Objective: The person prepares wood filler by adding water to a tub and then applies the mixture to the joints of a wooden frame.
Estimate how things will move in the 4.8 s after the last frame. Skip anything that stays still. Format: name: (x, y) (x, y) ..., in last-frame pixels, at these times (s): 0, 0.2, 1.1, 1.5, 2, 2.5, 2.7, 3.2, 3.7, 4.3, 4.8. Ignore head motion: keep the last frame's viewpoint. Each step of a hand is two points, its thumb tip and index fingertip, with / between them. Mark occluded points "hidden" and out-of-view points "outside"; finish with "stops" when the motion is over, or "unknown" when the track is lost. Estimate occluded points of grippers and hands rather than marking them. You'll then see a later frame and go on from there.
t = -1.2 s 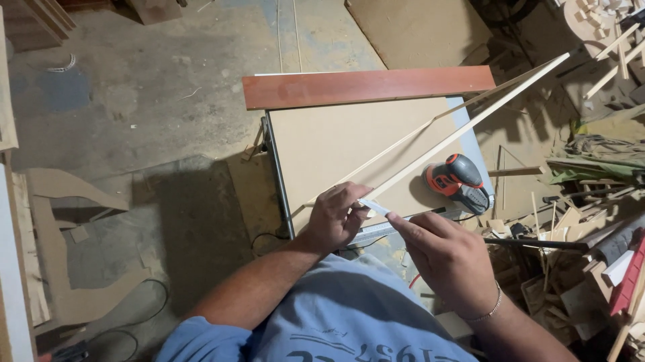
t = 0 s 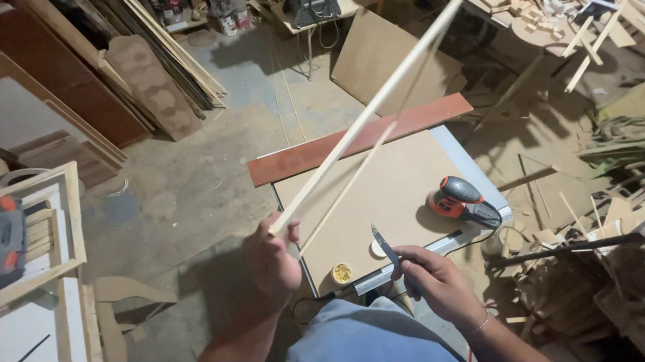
light wooden frame: (353, 131) (352, 128) (377, 126) (371, 140) (375, 140) (382, 141) (384, 143) (384, 143) (385, 143) (393, 143) (393, 140)
small knife with dark handle: (391, 255) (389, 259) (434, 243) (435, 226) (420, 195) (427, 202) (450, 216) (438, 222) (436, 226) (438, 214) (435, 209)
left hand: (272, 242)/(297, 221) (299, 241)/(316, 218) (400, 218)/(403, 204) (402, 228)/(395, 210) (410, 229)/(395, 212) (419, 230)/(411, 188) (426, 234)/(417, 188) (428, 233)/(419, 188) (426, 230)/(421, 188) (431, 226)/(427, 186) (433, 222)/(428, 187)
right hand: (404, 264)/(388, 253) (402, 268)/(385, 257) (444, 249)/(427, 237) (442, 232)/(429, 224) (423, 202)/(408, 195) (434, 208)/(420, 202) (455, 226)/(444, 212) (459, 230)/(437, 218) (460, 231)/(434, 222) (469, 219)/(440, 204) (453, 202)/(459, 203)

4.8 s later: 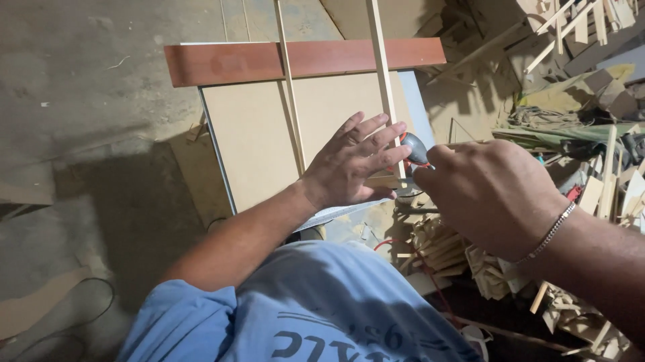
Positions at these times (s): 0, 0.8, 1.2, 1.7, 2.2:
light wooden frame: (385, 80) (372, 83) stops
left hand: (399, 190)/(408, 151) (389, 203)/(397, 153) (389, 201)/(396, 153) stops
right hand: (433, 178)/(439, 180) (419, 205)/(407, 194) (426, 198)/(407, 188) stops

